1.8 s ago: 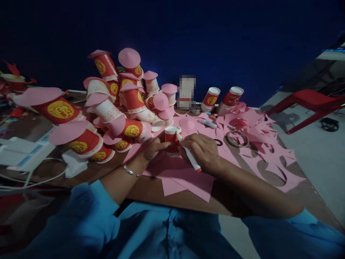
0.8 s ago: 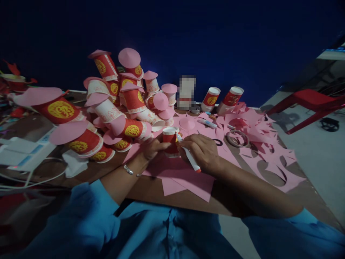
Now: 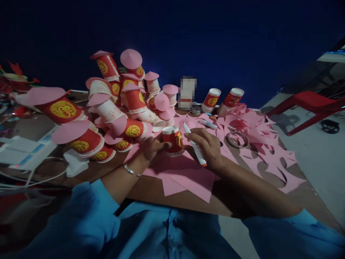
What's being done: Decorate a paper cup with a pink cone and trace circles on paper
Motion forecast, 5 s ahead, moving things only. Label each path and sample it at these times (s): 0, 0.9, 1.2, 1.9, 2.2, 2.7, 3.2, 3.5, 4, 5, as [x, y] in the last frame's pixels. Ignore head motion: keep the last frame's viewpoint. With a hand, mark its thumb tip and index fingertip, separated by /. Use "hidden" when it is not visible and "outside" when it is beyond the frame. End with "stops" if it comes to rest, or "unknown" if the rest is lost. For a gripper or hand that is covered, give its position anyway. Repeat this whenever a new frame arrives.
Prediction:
red paper cup: [172, 141] [178, 146] [174, 143] [167, 137] [176, 143] stops
white marker with red end: [195, 147] [195, 123] [196, 125] [182, 145] [194, 133] [208, 133] [189, 145] [203, 148] [199, 147] [206, 117]
red marker cap: hidden hidden hidden hidden hidden [192, 130] [173, 139] [172, 134] [172, 136] [195, 114]
left hand: [174, 145]/[176, 135] [184, 157]/[183, 135] [178, 148]/[176, 133] [178, 142]/[165, 127] [185, 151]/[178, 135] [177, 144]/[171, 128] [176, 141]/[172, 139] [172, 135]/[169, 134] [173, 138]/[171, 136] [168, 132]/[162, 121]
right hand: [183, 145]/[183, 136] [194, 131]/[187, 119] [192, 128]/[188, 122] [176, 145]/[176, 138] [190, 133]/[188, 127] [196, 130]/[198, 127] [180, 148]/[175, 139] [197, 146]/[185, 135] [189, 142]/[187, 142] [207, 118]/[203, 117]

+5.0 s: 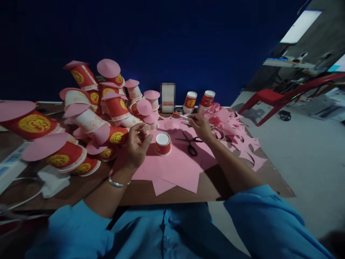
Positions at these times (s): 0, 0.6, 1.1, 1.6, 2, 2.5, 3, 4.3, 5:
white marker with red end: [186, 118] [188, 127] stops
red marker cap: [176, 116] [179, 123] stops
white and blue glue tube: [187, 123] [187, 123] [189, 108] [173, 132] [190, 126] [168, 151] [166, 147] [166, 142] [165, 141]
left hand: [152, 135]/[145, 125] [156, 136]/[154, 130] [152, 132]/[151, 130] [168, 139]/[166, 129] [155, 140]/[155, 135] [168, 152]/[163, 150] [169, 150]/[163, 147] [172, 146]/[164, 143] [171, 145]/[164, 141]
right hand: [188, 118]/[184, 118] [193, 123]/[191, 118] [191, 112]/[189, 111] [181, 131]/[177, 131] [195, 129]/[191, 129] [171, 159]/[178, 154] [174, 151]/[176, 152] [174, 143]/[171, 158] [174, 142]/[166, 151]

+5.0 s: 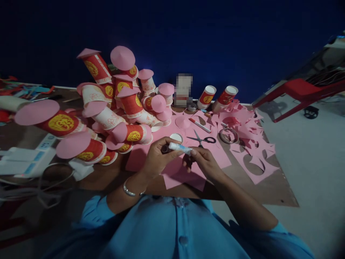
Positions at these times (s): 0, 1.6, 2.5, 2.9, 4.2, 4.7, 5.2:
red paper cup: [176, 140] [176, 140] [176, 140] [176, 140] [184, 134] stops
white and blue glue tube: [181, 148] [207, 140] [194, 147] [213, 136] [210, 117] [206, 119] [205, 121]
left hand: [187, 153]/[179, 146] [192, 151]/[201, 149] [199, 150]/[194, 145] [180, 153]/[173, 142] [190, 136]/[185, 123] stops
right hand: [190, 150]/[180, 155] [214, 141]/[209, 139] [204, 147]/[195, 147] [223, 137]/[217, 136] [199, 118]/[204, 121] [196, 121]/[201, 121] [196, 122]/[200, 123]

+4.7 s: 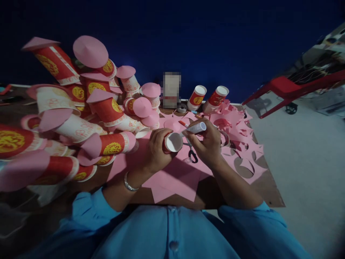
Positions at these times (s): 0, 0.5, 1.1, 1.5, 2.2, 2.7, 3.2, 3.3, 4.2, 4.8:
red paper cup: [172, 143] [171, 142] [168, 141] [168, 141] [174, 145] [175, 146] [176, 147] [176, 147] [178, 149] [179, 151]
white and blue glue tube: [195, 129] [194, 131] [193, 135] [194, 128] [192, 129] [191, 132] [189, 134] [189, 133] [191, 131] [192, 130]
left hand: [177, 143]/[172, 133] [176, 143]/[171, 132] [176, 142]/[169, 132] [173, 140]/[168, 132] [174, 146]/[174, 135] [175, 150]/[176, 138] [177, 152]/[174, 137] [177, 152]/[175, 137] [178, 157]/[178, 140] [179, 158]/[180, 140]
right hand: [184, 131]/[189, 131] [183, 132]/[188, 133] [182, 135]/[187, 135] [184, 130]/[190, 131] [182, 131]/[186, 130] [180, 134]/[184, 133] stops

